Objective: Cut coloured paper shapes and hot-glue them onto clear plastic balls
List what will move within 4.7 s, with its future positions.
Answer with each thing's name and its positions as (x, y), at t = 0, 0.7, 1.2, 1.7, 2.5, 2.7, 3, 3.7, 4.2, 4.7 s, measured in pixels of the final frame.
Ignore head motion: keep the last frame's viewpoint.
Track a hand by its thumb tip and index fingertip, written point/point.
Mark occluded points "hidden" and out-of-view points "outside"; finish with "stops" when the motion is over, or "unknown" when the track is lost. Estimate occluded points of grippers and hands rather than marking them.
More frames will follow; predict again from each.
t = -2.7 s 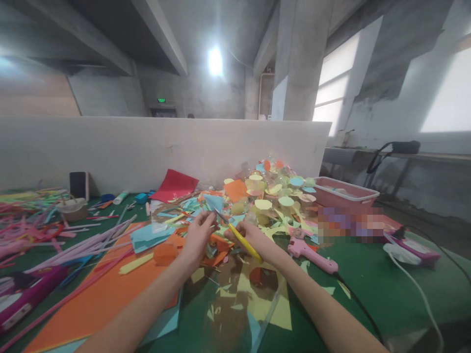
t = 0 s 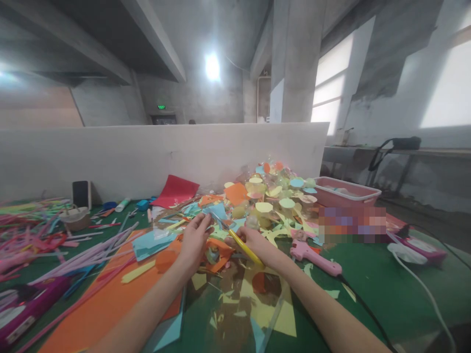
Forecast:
scissors with yellow and red handles: (238, 239) (237, 238) (239, 231) (251, 227) (237, 251) (243, 251) stops
light blue paper cutout: (216, 212) (221, 214) (215, 218) (231, 228) (239, 226) (239, 226) (234, 232) (232, 234) (234, 233) (235, 226)
clear plastic ball with orange paper: hidden hidden hidden hidden hidden hidden (223, 235) (222, 239) (220, 237) (212, 229)
left hand: (214, 213)/(210, 218) (218, 217)/(215, 221) (211, 213)/(206, 217) (231, 234)/(234, 225) (208, 227)/(209, 224) (215, 228)/(215, 223) (229, 235)/(227, 230) (228, 234)/(228, 228) (227, 236)/(226, 223) (218, 225)/(212, 211)
right hand: (224, 244)/(237, 244) (223, 244)/(237, 243) (225, 232)/(243, 240) (236, 219)/(249, 231) (244, 248)/(247, 240) (241, 238)/(244, 234) (226, 244)/(232, 232) (225, 244)/(222, 240) (234, 220)/(228, 236) (239, 218)/(244, 232)

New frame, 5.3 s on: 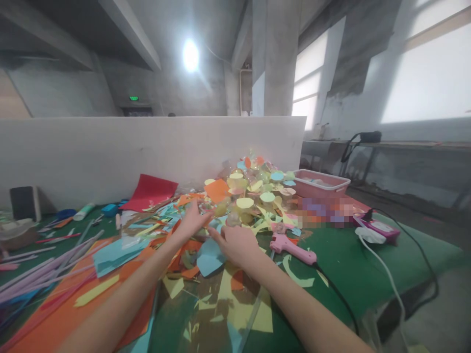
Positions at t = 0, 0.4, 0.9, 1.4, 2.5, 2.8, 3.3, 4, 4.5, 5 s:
pink hot glue gun: (288, 247) (279, 237) (286, 245) (294, 239) (307, 226) (313, 224) (312, 229) (316, 228) (315, 225) (320, 227)
clear plastic ball with orange paper: (204, 208) (220, 194) (247, 226) (245, 226) (245, 222) (257, 233) (278, 244) (286, 242) stops
left hand: (214, 210)/(205, 203) (229, 199)/(219, 187) (252, 222)/(244, 206) (248, 220)/(240, 206) (247, 215)/(241, 204) (260, 227)/(254, 213) (274, 252)/(273, 228) (252, 256)/(249, 253) (230, 190)/(227, 191) (288, 257)/(283, 239)
right hand: (210, 229)/(223, 243) (275, 231)/(280, 230) (284, 252)/(290, 243) (298, 240)/(293, 236) (308, 221)/(301, 240) (305, 221)/(300, 238) (293, 231)/(296, 237) (297, 232)/(303, 235) (296, 234)/(302, 236) (300, 228)/(304, 231)

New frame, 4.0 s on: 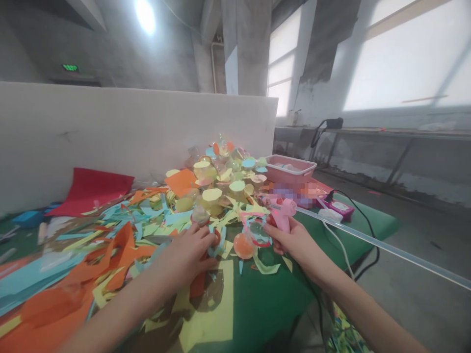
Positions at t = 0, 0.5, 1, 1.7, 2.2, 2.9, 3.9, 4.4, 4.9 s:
clear plastic ball with orange paper: (251, 236) (251, 236) (251, 235) (233, 223) (234, 222) (232, 223) (224, 217) stops
left hand: (216, 256)/(212, 253) (189, 183)/(186, 185) (251, 254)/(249, 233) (237, 229)/(233, 223) (237, 232)/(232, 224) (235, 232)/(230, 223) (227, 223)/(224, 218) stops
right hand: (262, 225)/(269, 226) (260, 227)/(267, 227) (264, 221)/(269, 222) (274, 221)/(288, 240) (273, 224)/(287, 242) (271, 223)/(286, 242) (272, 224)/(283, 241) (271, 228)/(280, 246) (270, 229)/(280, 247)

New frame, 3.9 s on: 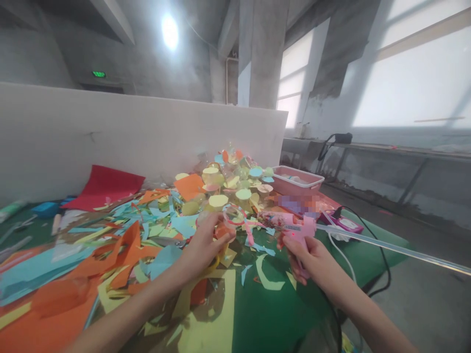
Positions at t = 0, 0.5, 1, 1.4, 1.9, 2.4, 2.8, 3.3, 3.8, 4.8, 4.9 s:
clear plastic ball with orange paper: (230, 224) (229, 222) (229, 222) (229, 222) (235, 227) (247, 235) (247, 235) (247, 235) (245, 234) (237, 232) (237, 232)
left hand: (233, 230)/(230, 225) (231, 227)/(229, 221) (232, 229)/(228, 223) (230, 228)/(228, 222) (238, 235)/(236, 226) (246, 246)/(243, 237) (246, 246)/(244, 237) (246, 246)/(244, 238) (246, 244)/(243, 236) (239, 238)/(236, 229) (239, 239)/(236, 229)
right hand: (279, 235)/(289, 255) (278, 240)/(285, 259) (276, 240)/(286, 260) (275, 241)/(290, 264) (286, 231)/(292, 251) (281, 237)/(300, 263) (281, 240)/(296, 263) (282, 240)/(292, 259) (282, 240)/(292, 259) (279, 248)/(290, 268) (279, 249)/(291, 268)

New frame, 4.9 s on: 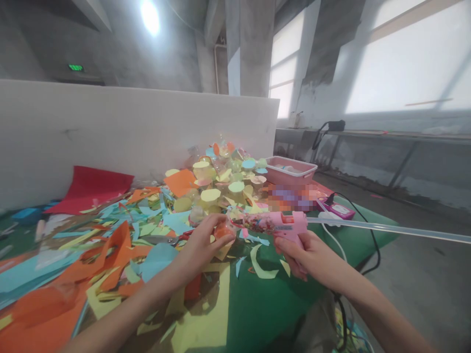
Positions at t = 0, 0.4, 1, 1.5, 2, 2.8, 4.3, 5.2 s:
light blue paper cutout: (158, 261) (158, 261) (158, 261) (158, 261) (159, 247) (159, 221) (152, 233) (155, 237)
pink hot glue gun: (288, 226) (288, 225) (298, 204) (257, 221) (268, 235) stops
clear plastic ball with orange paper: (229, 226) (229, 225) (193, 188) (138, 232) (132, 238) (150, 252) (148, 255) (148, 256)
left hand: (231, 233)/(229, 223) (232, 233)/(230, 224) (200, 197)/(197, 195) (144, 230)/(145, 226) (135, 233)/(138, 226) (159, 248)/(160, 240) stops
right hand: (271, 240)/(283, 258) (271, 239)/(290, 259) (289, 211)/(292, 220) (257, 222)/(264, 218) (179, 243)/(180, 247) (175, 218)/(178, 218) (147, 253)/(149, 225) (155, 251)/(150, 223)

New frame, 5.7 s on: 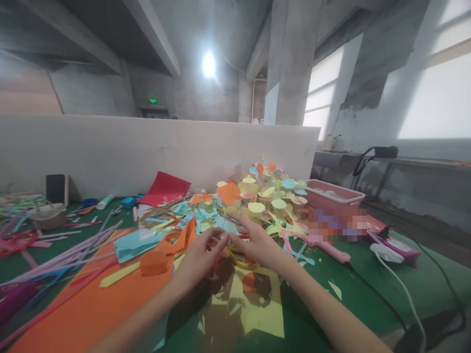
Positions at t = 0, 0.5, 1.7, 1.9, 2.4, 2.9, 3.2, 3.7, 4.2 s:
light blue paper cutout: (230, 228) (232, 227) (231, 228) (231, 227) (230, 228) (231, 228) (229, 228) (244, 234) (246, 237)
clear plastic ball with orange paper: (219, 242) (221, 240) (221, 241) (220, 241) (221, 242) (222, 241) (222, 242) (231, 244) (233, 245)
left hand: (227, 236)/(226, 237) (229, 237)/(229, 241) (231, 237)/(230, 240) (231, 238)/(230, 241) (229, 238)/(229, 241) (229, 239)/(228, 240) (231, 242)/(230, 240) (228, 247)/(229, 236) (227, 250)/(230, 237)
right hand: (229, 235)/(225, 215) (230, 234)/(228, 215) (229, 235)/(226, 217) (229, 234)/(226, 217) (229, 229)/(225, 218) (248, 209)/(229, 212) (255, 203)/(234, 205) (247, 207)/(228, 211) (246, 209)/(224, 212)

